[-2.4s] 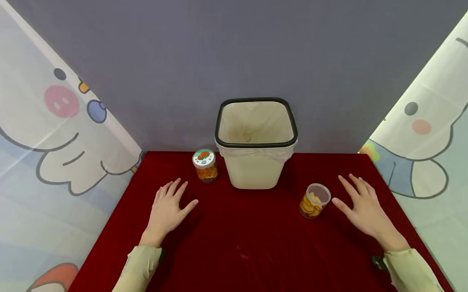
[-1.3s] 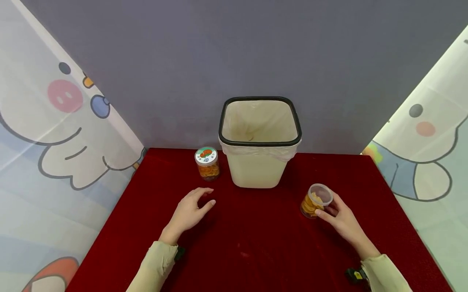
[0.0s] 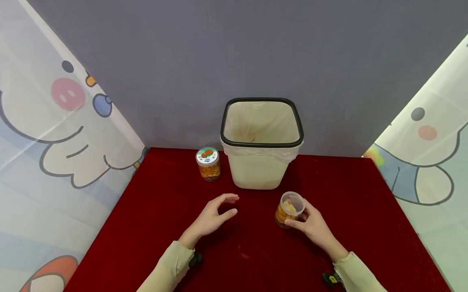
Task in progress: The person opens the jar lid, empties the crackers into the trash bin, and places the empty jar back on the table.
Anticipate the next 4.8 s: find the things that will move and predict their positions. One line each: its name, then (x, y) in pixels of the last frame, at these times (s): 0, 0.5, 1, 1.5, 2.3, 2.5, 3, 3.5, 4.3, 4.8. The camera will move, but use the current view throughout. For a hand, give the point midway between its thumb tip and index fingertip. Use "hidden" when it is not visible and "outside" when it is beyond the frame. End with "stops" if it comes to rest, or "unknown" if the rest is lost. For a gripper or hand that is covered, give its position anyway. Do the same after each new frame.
clear plastic cracker jar: (288, 211) (275, 218) (269, 223) (265, 226) (263, 220) stops
translucent round jar lid: (292, 204) (278, 209) (270, 215) (267, 218) (263, 212) stops
left hand: (236, 207) (255, 210) (265, 214) (270, 224) (266, 214) stops
right hand: (290, 212) (275, 219) (267, 225) (263, 229) (261, 220) (261, 221) (261, 223) (261, 222) stops

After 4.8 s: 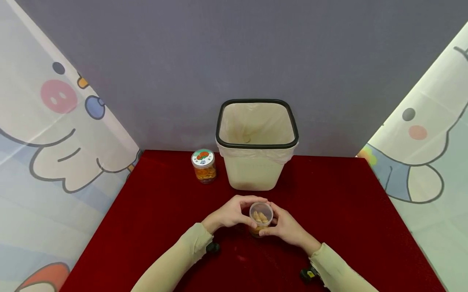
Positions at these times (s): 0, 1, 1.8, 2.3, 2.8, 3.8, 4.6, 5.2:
left hand: (263, 217) (264, 217) (259, 213) (264, 218) (265, 218) (262, 219) (257, 216) (253, 215)

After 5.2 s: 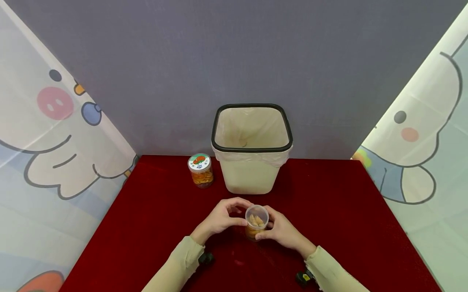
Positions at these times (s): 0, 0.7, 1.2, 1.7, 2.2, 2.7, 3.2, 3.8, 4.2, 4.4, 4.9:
left hand: (250, 218) (254, 218) (258, 219) (264, 222) (260, 221) (257, 219) (254, 220) (248, 218) (250, 218) (252, 217) (256, 218)

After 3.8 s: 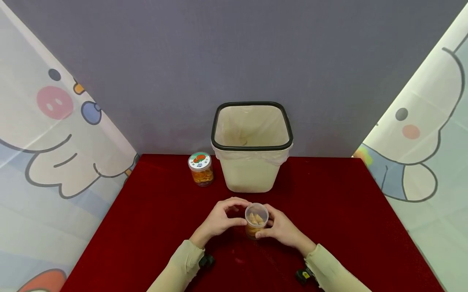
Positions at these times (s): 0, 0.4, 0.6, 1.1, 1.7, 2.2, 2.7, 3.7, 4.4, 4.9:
left hand: (248, 217) (250, 217) (252, 216) (257, 217) (264, 219) (260, 220) (254, 216) (254, 216) (264, 218) (265, 220)

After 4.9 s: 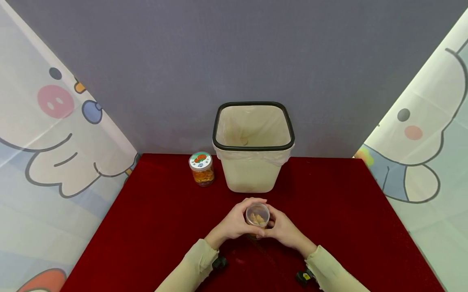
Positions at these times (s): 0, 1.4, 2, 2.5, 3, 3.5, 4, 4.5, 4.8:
translucent round jar lid: (257, 214) (258, 214) (257, 214) (257, 213) (246, 205) (234, 204) (224, 206) (223, 212) (222, 216)
left hand: (267, 221) (252, 217) (261, 218) (263, 218) (250, 210) (235, 206) (223, 209) (222, 216) (221, 220)

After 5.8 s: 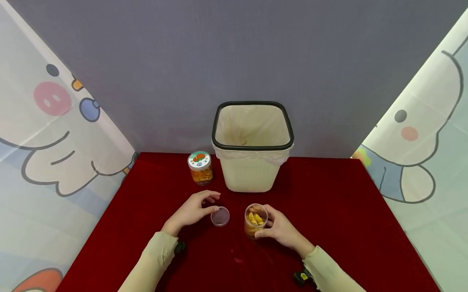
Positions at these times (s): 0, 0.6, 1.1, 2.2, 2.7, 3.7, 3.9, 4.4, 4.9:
clear plastic cracker jar: (255, 221) (255, 222) (255, 222) (255, 222) (255, 222) (268, 213) (277, 206) (304, 185) (321, 160)
left hand: (217, 204) (211, 178) (211, 157) (221, 129) stops
right hand: (253, 225) (254, 226) (254, 226) (253, 226) (252, 226) (267, 215) (277, 207) (307, 183) (323, 155)

